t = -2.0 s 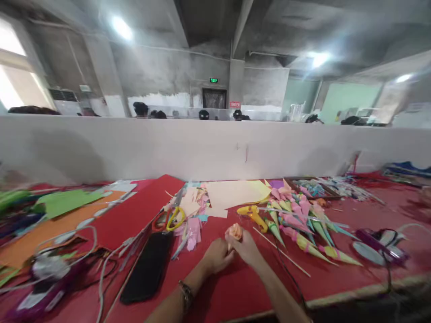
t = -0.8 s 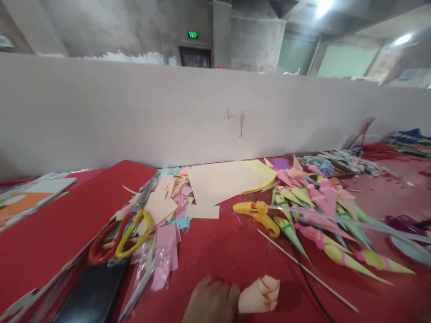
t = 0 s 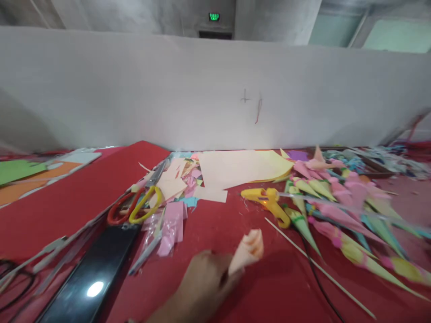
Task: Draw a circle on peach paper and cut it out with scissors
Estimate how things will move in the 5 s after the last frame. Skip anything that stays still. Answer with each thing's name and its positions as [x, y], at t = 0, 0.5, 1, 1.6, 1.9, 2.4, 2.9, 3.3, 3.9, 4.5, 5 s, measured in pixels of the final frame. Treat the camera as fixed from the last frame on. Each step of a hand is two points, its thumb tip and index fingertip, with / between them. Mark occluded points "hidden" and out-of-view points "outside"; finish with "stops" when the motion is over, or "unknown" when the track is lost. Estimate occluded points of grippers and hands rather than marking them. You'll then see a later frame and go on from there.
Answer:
peach paper rose cone: [246, 251] [248, 239] [235, 235] [224, 216] [226, 213] [227, 225] [238, 211] [240, 216] [228, 227] [225, 248] [227, 253]
left hand: [238, 275]/[230, 286] [242, 259]/[226, 265] [224, 252]/[216, 265] [228, 241]/[220, 251] [227, 238]/[220, 248] unknown

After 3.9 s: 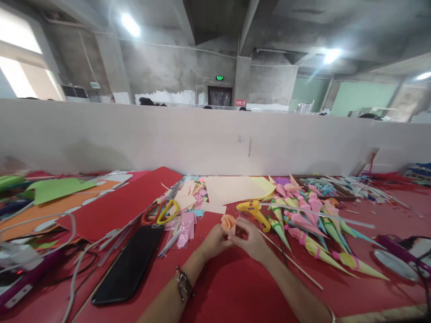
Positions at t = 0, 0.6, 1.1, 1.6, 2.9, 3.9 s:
peach paper rose cone: [228, 224] [226, 238] [227, 242] [231, 236] [232, 232] [230, 230]
left hand: [237, 241]/[238, 244] [229, 239]/[230, 241] [226, 237]/[229, 238] [231, 238]/[234, 233] [232, 239]/[231, 238] [232, 238]/[233, 230]
right hand: [228, 237]/[226, 228] [229, 244]/[223, 230] [226, 248]/[222, 226] [228, 243]/[228, 232] [235, 237]/[226, 223] [232, 237]/[225, 224]

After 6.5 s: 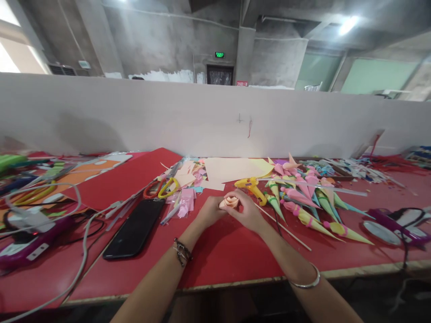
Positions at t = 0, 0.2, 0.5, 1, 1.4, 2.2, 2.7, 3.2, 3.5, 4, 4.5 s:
left hand: [230, 210]/[227, 213] [231, 210]/[230, 209] [232, 205]/[231, 205] [230, 204]/[231, 202] [231, 205]/[230, 199] [230, 210]/[229, 210] [231, 207]/[232, 208] stops
right hand: [225, 207]/[224, 202] [225, 206]/[225, 193] [232, 198]/[229, 189] [230, 200]/[226, 201] [229, 202]/[227, 201] [225, 206]/[226, 196] [234, 201]/[231, 191] [227, 206]/[227, 201] [226, 207]/[226, 201] [226, 208]/[225, 205] [226, 205]/[224, 205]

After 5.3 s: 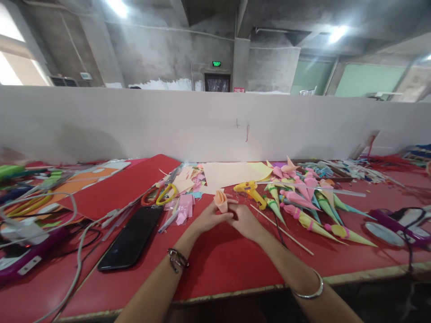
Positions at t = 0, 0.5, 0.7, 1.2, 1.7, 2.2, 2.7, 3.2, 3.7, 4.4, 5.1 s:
peach paper rose cone: [222, 202] [217, 196] [215, 195] [216, 193] [215, 207] [223, 196] [223, 189] stops
small clear plastic bag: [181, 209] [181, 209] [181, 209] [181, 209] [183, 207] [188, 203] [203, 208] stops
left hand: [233, 215]/[238, 205] [227, 205]/[230, 203] [223, 202]/[225, 201] [215, 203]/[212, 194] [184, 212]/[176, 200] [194, 208]/[187, 187] [207, 216]/[203, 190] [205, 227]/[215, 201] [196, 203]/[195, 193] [198, 200]/[208, 206] unknown
right hand: [226, 216]/[219, 213] [222, 220]/[222, 230] [222, 221]/[222, 231] [224, 222]/[226, 233] [226, 229]/[231, 242] [219, 218]/[219, 223] [210, 210]/[203, 210] [212, 226]/[206, 232] [212, 213]/[198, 209] [201, 218]/[194, 209] [203, 214]/[200, 216]

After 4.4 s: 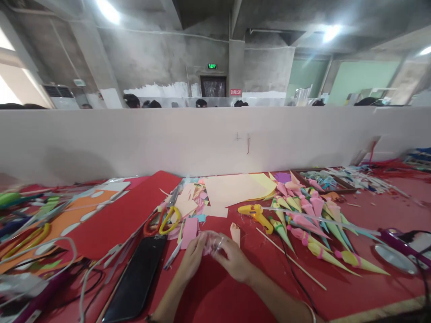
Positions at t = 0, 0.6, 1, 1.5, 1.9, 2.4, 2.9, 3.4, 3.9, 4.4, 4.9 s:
small clear plastic bag: [213, 244] [214, 242] [216, 241] [216, 237] [215, 241] [214, 250] [214, 248] [217, 233] [219, 231] [218, 235] [218, 235]
right hand: [210, 253]/[202, 241] [213, 249]/[209, 250] [217, 249]/[207, 239] [221, 241]/[211, 235] [217, 247]/[206, 241] [210, 257]/[200, 258] [208, 255]/[203, 256] [219, 240]/[211, 237] [218, 240]/[212, 238] [215, 243]/[208, 239] [214, 243]/[209, 236]

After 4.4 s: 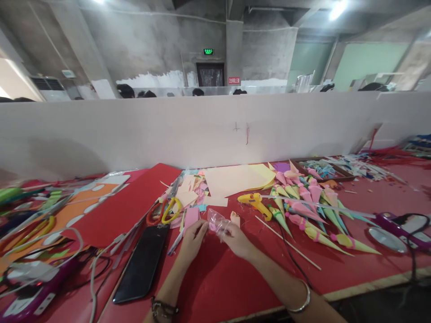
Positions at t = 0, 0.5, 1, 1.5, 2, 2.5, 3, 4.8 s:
small clear plastic bag: [218, 223] [218, 223] [219, 226] [221, 221] [217, 218] [210, 217] [200, 214] [197, 214]
small pink disc: hidden hidden hidden hidden [222, 220] [225, 216] [230, 213] hidden
left hand: [209, 224]/[208, 234] [210, 228]/[208, 233] [212, 230]/[210, 234] [213, 227]/[211, 233] [210, 223]/[207, 229] [201, 220]/[196, 227] [195, 217]/[191, 224] [204, 234]/[217, 211]
right hand: [215, 231]/[208, 227] [215, 230]/[209, 225] [214, 234]/[208, 229] [218, 227]/[214, 224] [222, 222]/[219, 219] [225, 219]/[223, 217] [227, 215]/[228, 214] [197, 255]/[194, 222]

